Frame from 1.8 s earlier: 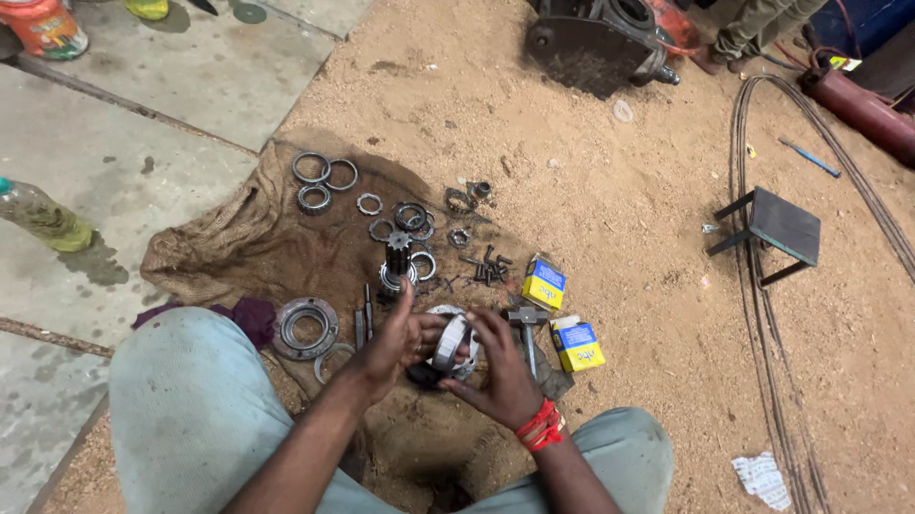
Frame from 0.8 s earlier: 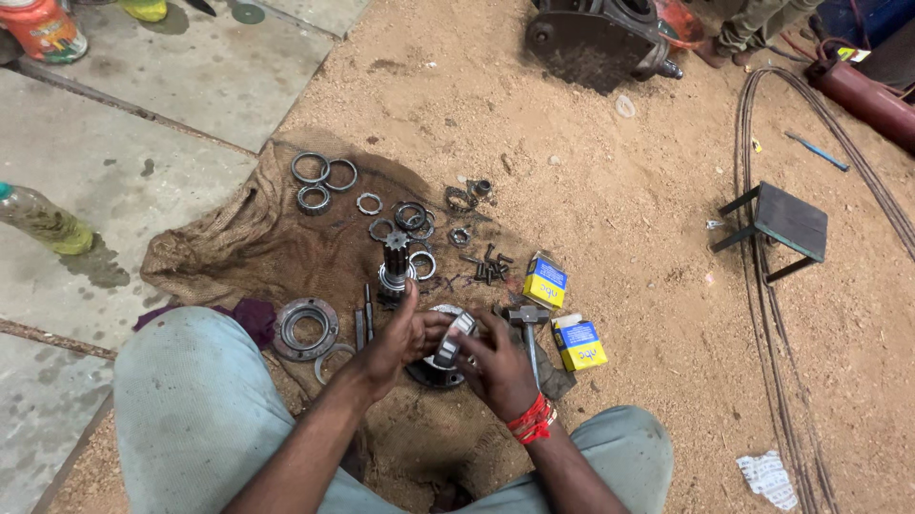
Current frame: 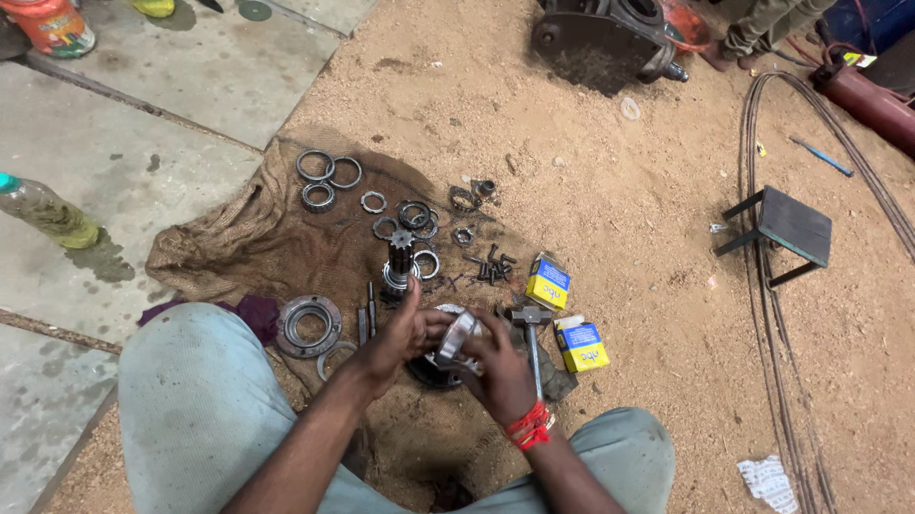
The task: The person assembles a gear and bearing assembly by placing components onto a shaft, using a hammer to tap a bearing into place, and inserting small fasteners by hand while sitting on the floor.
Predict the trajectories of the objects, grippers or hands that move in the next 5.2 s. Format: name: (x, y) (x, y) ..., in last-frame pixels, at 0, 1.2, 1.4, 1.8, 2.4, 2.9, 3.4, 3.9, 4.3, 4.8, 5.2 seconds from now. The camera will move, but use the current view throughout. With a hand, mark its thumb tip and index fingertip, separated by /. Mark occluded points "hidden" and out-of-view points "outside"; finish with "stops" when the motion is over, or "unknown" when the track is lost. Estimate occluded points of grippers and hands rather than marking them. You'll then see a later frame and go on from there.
right hand: (456, 368)/(459, 342) (450, 376)/(474, 319) (450, 369)/(458, 321) (482, 347)/(456, 354) (450, 373)/(446, 340) (454, 374)/(474, 324) (456, 367)/(465, 342) (441, 385)/(474, 321) (450, 372)/(467, 328) (445, 378)/(472, 319) (461, 358)/(467, 335)

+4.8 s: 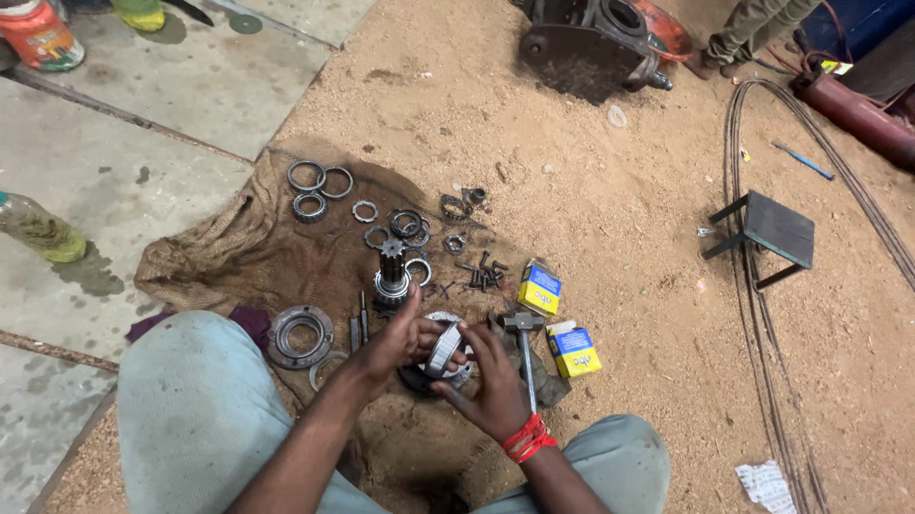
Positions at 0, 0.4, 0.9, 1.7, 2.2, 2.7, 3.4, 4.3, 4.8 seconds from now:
right hand: (438, 385)/(464, 325) (454, 365)/(460, 342) (438, 392)/(465, 328) (437, 388)/(464, 331) (492, 360)/(449, 374) (447, 379)/(446, 351) (444, 393)/(472, 329) (434, 388)/(457, 331) (492, 344)/(455, 349)

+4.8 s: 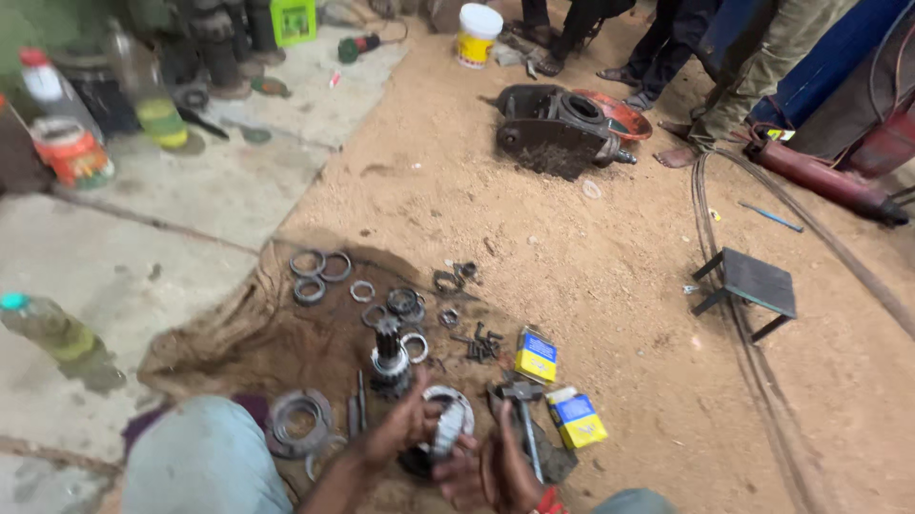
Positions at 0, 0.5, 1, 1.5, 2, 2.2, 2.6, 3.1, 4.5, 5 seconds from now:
left hand: (420, 373)/(466, 424) (433, 393)/(464, 415) (419, 367)/(463, 408) (420, 363)/(456, 413) (413, 360)/(453, 403) (422, 363)/(458, 410) (420, 361)/(460, 408) (422, 365)/(468, 417) (413, 366)/(455, 411) (416, 369)/(464, 412)
right hand: (493, 418)/(458, 428) (439, 469)/(460, 408) (466, 441)/(475, 404) (435, 451)/(450, 399) (434, 457)/(472, 392) (431, 456)/(452, 399) (457, 430)/(464, 393) (433, 457)/(453, 403) (430, 463)/(473, 395) (438, 463)/(468, 406)

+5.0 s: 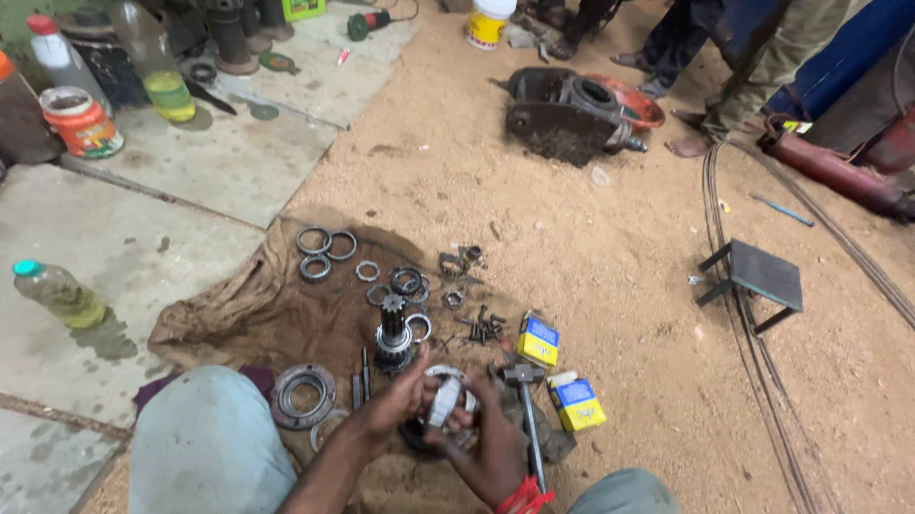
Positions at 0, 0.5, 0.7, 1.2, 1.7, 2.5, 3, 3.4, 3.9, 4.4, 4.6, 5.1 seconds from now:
silver tapered roller bearing: (443, 403) (443, 408) (446, 412) (447, 406) (444, 400) (441, 399) (445, 408) (446, 398) (440, 400) (368, 359) (372, 367) (420, 430)
left hand: (419, 345)/(465, 389) (414, 345)/(453, 380) (417, 345)/(447, 402) (421, 350)/(455, 375) (414, 348)/(454, 386) (417, 345)/(458, 383) (417, 348)/(464, 387) (419, 349)/(466, 385) (407, 339)/(455, 391) (328, 331)/(366, 338) (364, 331)/(382, 362) (440, 433)/(419, 461)
right hand: (438, 438)/(469, 382) (438, 442)/(452, 389) (450, 431)/(462, 386) (441, 446)/(464, 387) (452, 412)/(477, 364) (447, 428)/(479, 369) (435, 440)/(457, 386) (440, 438)/(476, 372) (485, 395)/(476, 402) (549, 383)/(546, 389) (501, 418)/(493, 429) (435, 412)/(407, 430)

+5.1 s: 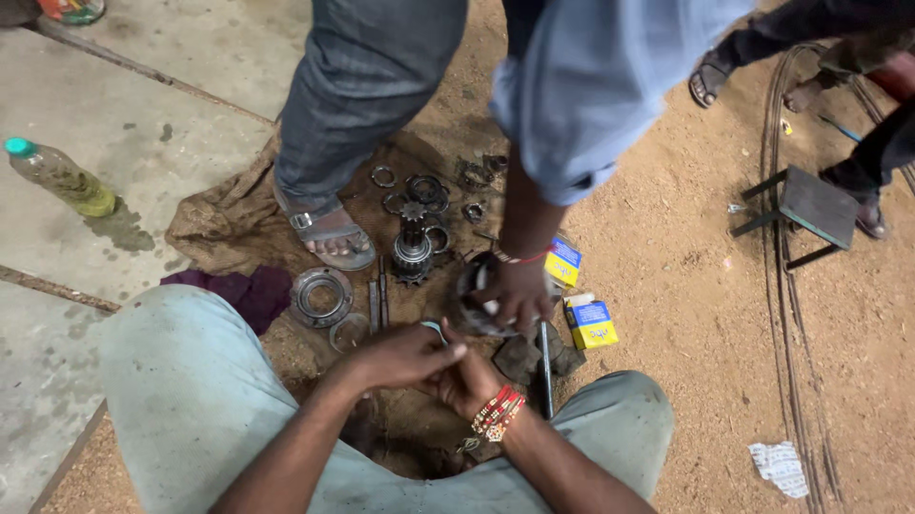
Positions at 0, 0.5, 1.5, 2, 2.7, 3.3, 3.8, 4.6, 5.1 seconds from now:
silver tapered roller bearing: (433, 337) (482, 296) (489, 331) hidden hidden hidden hidden hidden (471, 306)
splined pinion gear shaft: (412, 244) (418, 244) (433, 263) (441, 264) (470, 267) (459, 277) (471, 237) (462, 245) (454, 249)
steel punch with narrow tip: (385, 300) (385, 300) (385, 300) (385, 300) (385, 300) (385, 300) (385, 300) (401, 277) (391, 271)
left hand: (455, 342)/(431, 366) (438, 238)/(400, 228) (442, 233)/(425, 226) (458, 239)/(436, 227) (469, 266)/(459, 256) (465, 282)/(456, 255) (474, 244)/(460, 230) (393, 277)/(384, 274) (384, 295)/(377, 298)
right hand: (450, 322)/(420, 336) (478, 319)/(469, 297) (482, 337)/(503, 316) (441, 277)/(453, 257) (427, 260)/(431, 235) (441, 301)/(450, 264) (447, 277)/(451, 264) (439, 270)/(459, 239) (452, 292)/(472, 244)

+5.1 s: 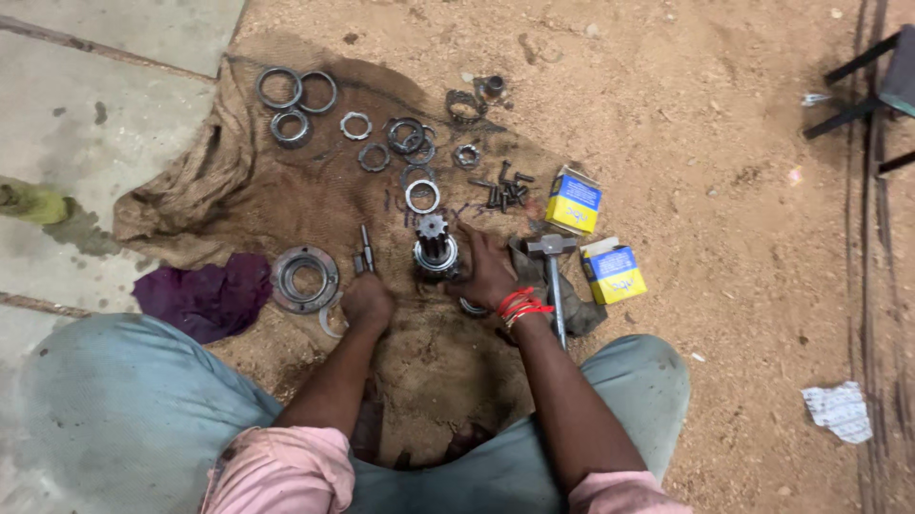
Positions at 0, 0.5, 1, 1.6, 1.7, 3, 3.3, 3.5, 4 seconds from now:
steel punch with narrow tip: (369, 271) (361, 264) (237, 137) (530, 303) (471, 383) (501, 215) (523, 254) (479, 338) (336, 230)
metal-handled hammer: (555, 284) (543, 272) (555, 275) (570, 337) (568, 350) hidden hidden (584, 324) (532, 310)
left hand: (375, 286)/(370, 288) (377, 274)/(366, 287) (285, 175)/(302, 183) (513, 356)/(509, 344) (502, 376)/(497, 354) (534, 252)/(524, 251) (506, 210)/(496, 205) (471, 253)/(472, 235) (365, 222)/(366, 235)
right hand: (446, 286)/(465, 226) (543, 306)/(554, 300) (541, 285)/(551, 293) (559, 350)/(551, 357) (562, 351)/(554, 361) unknown

